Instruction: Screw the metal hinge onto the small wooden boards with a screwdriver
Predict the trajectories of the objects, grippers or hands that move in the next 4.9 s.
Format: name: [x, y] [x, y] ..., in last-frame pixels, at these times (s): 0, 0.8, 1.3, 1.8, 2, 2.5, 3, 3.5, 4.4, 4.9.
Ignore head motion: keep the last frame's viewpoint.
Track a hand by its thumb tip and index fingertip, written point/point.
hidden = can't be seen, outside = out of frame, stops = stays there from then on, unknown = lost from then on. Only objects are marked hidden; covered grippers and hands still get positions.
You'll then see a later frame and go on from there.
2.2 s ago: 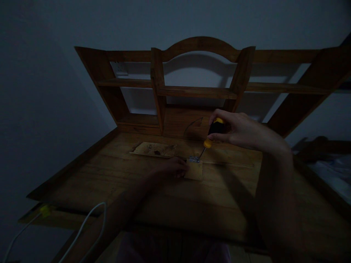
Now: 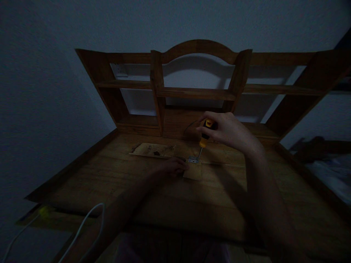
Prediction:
right hand: [201, 129]/[200, 125] [200, 127]/[202, 121] [202, 128]/[200, 119] [197, 130]/[199, 121] [200, 131]/[195, 121] [201, 130]/[194, 118] [200, 126]/[195, 119] [201, 127]/[193, 117] [199, 123]/[201, 122] [196, 129]/[203, 126]

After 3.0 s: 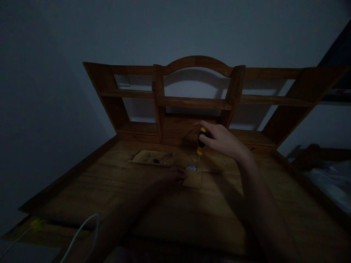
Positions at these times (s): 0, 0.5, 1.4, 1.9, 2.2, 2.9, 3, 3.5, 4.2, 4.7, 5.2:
right hand: [199, 135]/[194, 128] [200, 136]/[192, 126] [198, 132]/[200, 131] [195, 138]/[201, 135] [194, 138]/[199, 138] [194, 143]/[197, 144] [197, 141]/[197, 142] [199, 132]/[205, 134] [199, 135]/[202, 131] [195, 137]/[201, 135] [198, 138]/[201, 137]

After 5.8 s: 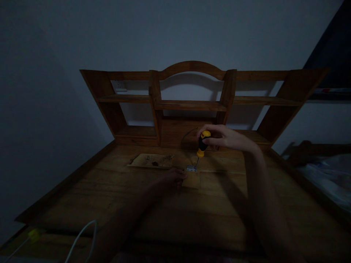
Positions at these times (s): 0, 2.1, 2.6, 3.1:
right hand: [203, 143]/[199, 139] [201, 143]/[199, 139] [198, 141]/[195, 136] [193, 138]/[198, 135]

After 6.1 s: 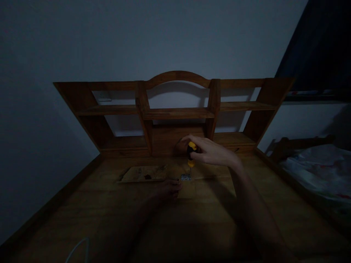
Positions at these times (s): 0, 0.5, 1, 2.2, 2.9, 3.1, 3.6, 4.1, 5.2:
right hand: [191, 154]/[182, 140] [189, 157]/[179, 145] [178, 153]/[178, 150] [181, 151]/[187, 147] [194, 161]/[188, 152] [189, 159]/[191, 150] [185, 158]/[184, 151] [186, 155]/[188, 147] [191, 152]/[187, 145]

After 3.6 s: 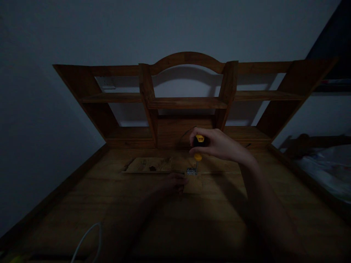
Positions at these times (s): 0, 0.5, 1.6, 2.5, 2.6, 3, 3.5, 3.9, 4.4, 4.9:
right hand: [194, 152]/[192, 145] [194, 149]/[197, 140] [200, 146]/[196, 138] [199, 143]/[185, 127] [197, 143]/[185, 128] [197, 143]/[188, 129] [196, 141]/[199, 134] [195, 142]/[193, 128] [195, 140]/[197, 132] [193, 142]/[189, 131]

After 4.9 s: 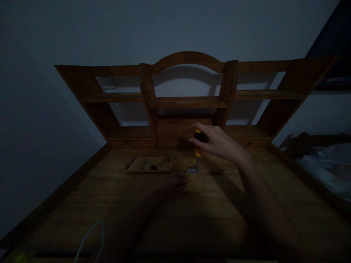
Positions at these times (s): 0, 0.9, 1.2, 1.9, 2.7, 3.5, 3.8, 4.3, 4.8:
right hand: [194, 140]/[190, 130] [198, 144]/[188, 133] [193, 140]/[193, 130] [196, 145]/[188, 132] [193, 140]/[194, 128] [200, 143]/[195, 131] stops

